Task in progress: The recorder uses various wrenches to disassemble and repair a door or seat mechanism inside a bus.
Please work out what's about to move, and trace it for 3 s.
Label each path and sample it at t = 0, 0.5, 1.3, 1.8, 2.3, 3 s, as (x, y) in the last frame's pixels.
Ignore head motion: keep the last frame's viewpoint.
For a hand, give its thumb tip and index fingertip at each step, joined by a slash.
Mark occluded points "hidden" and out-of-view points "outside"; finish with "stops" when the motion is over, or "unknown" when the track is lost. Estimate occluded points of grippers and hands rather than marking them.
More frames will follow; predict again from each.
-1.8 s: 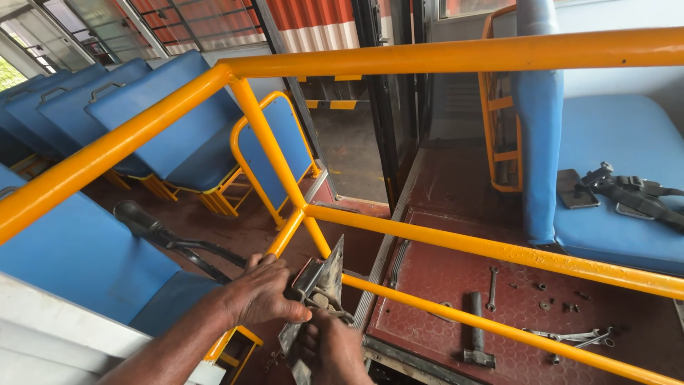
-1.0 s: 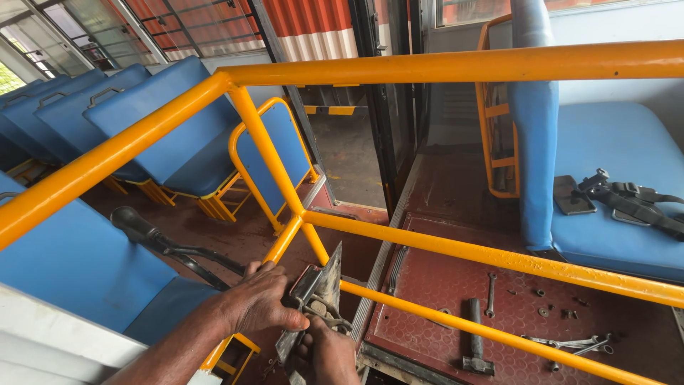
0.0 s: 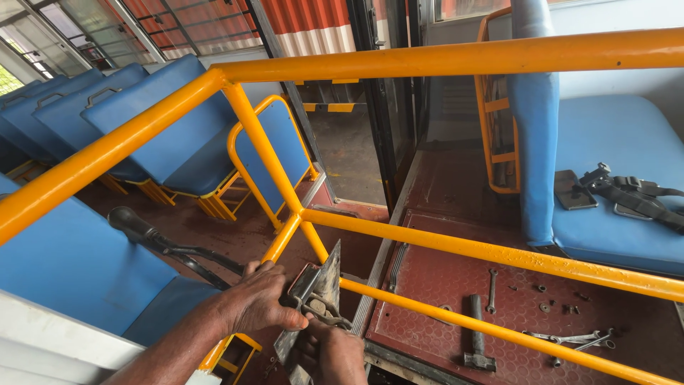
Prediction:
right hand: (311, 314)/(308, 320) (310, 312)/(304, 314) (311, 314)/(305, 318) (309, 315)/(305, 320) (309, 313)/(304, 321) (334, 346)/(328, 321)

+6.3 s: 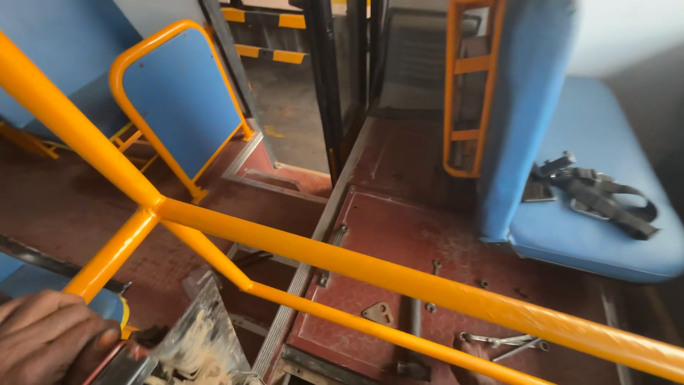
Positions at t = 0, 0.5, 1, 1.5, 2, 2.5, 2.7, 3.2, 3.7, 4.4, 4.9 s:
gear shift lever assembly with metal base plate: (160, 355) (168, 365) (160, 383) outside outside outside outside outside outside outside (189, 383)
metal hammer: hidden hidden (417, 346) outside outside outside outside outside outside outside outside
left hand: (121, 326)/(113, 326) (128, 334)/(109, 342) (121, 339)/(105, 366) (130, 339)/outside (127, 350)/outside (122, 356)/outside (121, 356)/outside (127, 364)/outside (133, 354)/outside (134, 352)/(117, 382) (105, 311)/(34, 261)

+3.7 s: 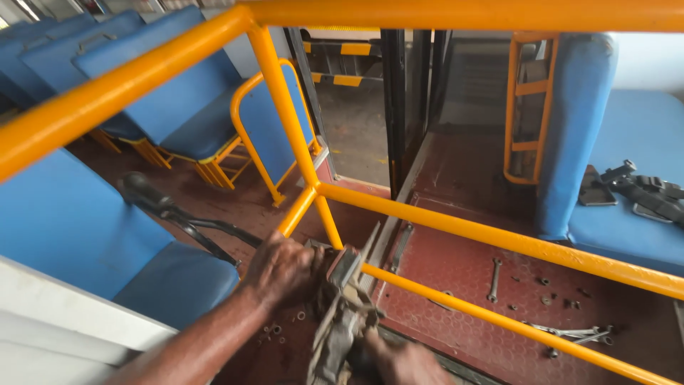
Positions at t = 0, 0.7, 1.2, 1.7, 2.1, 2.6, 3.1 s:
left hand: (328, 250)/(311, 275) (324, 253)/(309, 273) (298, 234)/(266, 202) (281, 235)/(268, 220) (277, 234)/(264, 217) (282, 233)/(267, 211) (289, 238)/(272, 215)
right hand: (367, 380)/(362, 352) (363, 365)/(357, 321) (361, 382)/(363, 341) (377, 369)/(364, 338) (379, 369)/(361, 345) (374, 364)/(365, 338) (380, 378)/(373, 351)

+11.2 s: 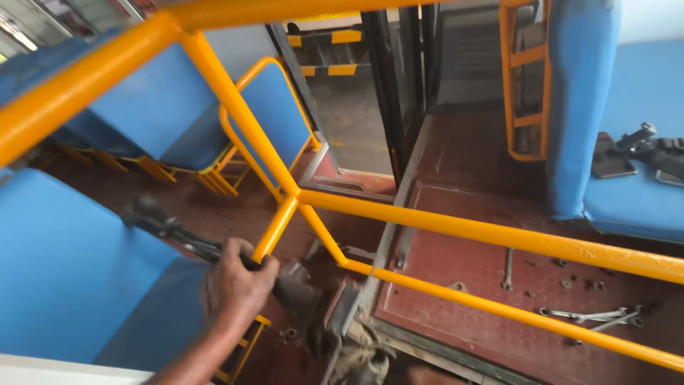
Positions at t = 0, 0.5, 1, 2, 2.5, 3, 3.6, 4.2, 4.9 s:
gear shift lever assembly with metal base plate: (336, 319) (334, 300) (329, 292) (319, 325) (322, 318) (331, 313) (349, 312) (355, 305) (331, 311)
metal hammer: hidden hidden (352, 351) (481, 316) (504, 309) stops
left hand: (271, 251)/(248, 245) (267, 251)/(242, 245) (257, 248)/(238, 247) (265, 258)/(242, 247) (257, 254)/(237, 249) (315, 287)/(282, 249) (362, 340)/(370, 261) (360, 337)/(381, 262) (365, 353)/(361, 338)

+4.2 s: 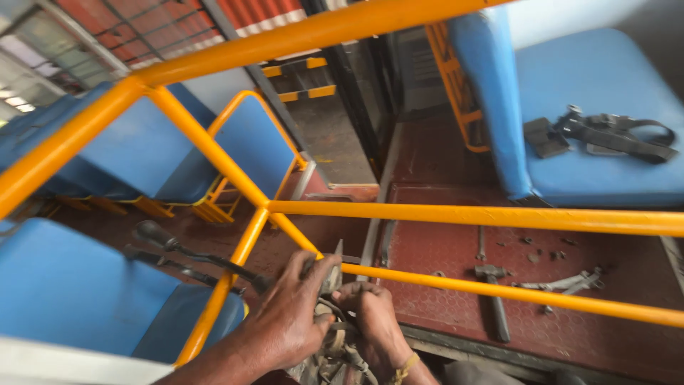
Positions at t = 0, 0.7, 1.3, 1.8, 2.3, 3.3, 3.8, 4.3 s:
gear shift lever assembly with metal base plate: (325, 295) (308, 304) (305, 304) (306, 308) (307, 311) (341, 323) (321, 292) (297, 305)
metal hammer: (496, 299) (496, 299) (496, 299) (496, 299) (496, 299) (495, 302) (485, 309) (472, 317)
left hand: (324, 317)/(336, 254) (337, 335)/(335, 324) (305, 326)/(302, 315) (305, 328)/(307, 316) (338, 353)/(313, 353) (332, 307)/(330, 300) (327, 258)/(343, 241) (319, 259)/(309, 251)
right hand: (343, 299)/(340, 294) (328, 285)/(329, 293) (328, 295)/(324, 305) (328, 299)/(324, 306) (328, 300)/(329, 309) (495, 341)/(503, 342) unknown

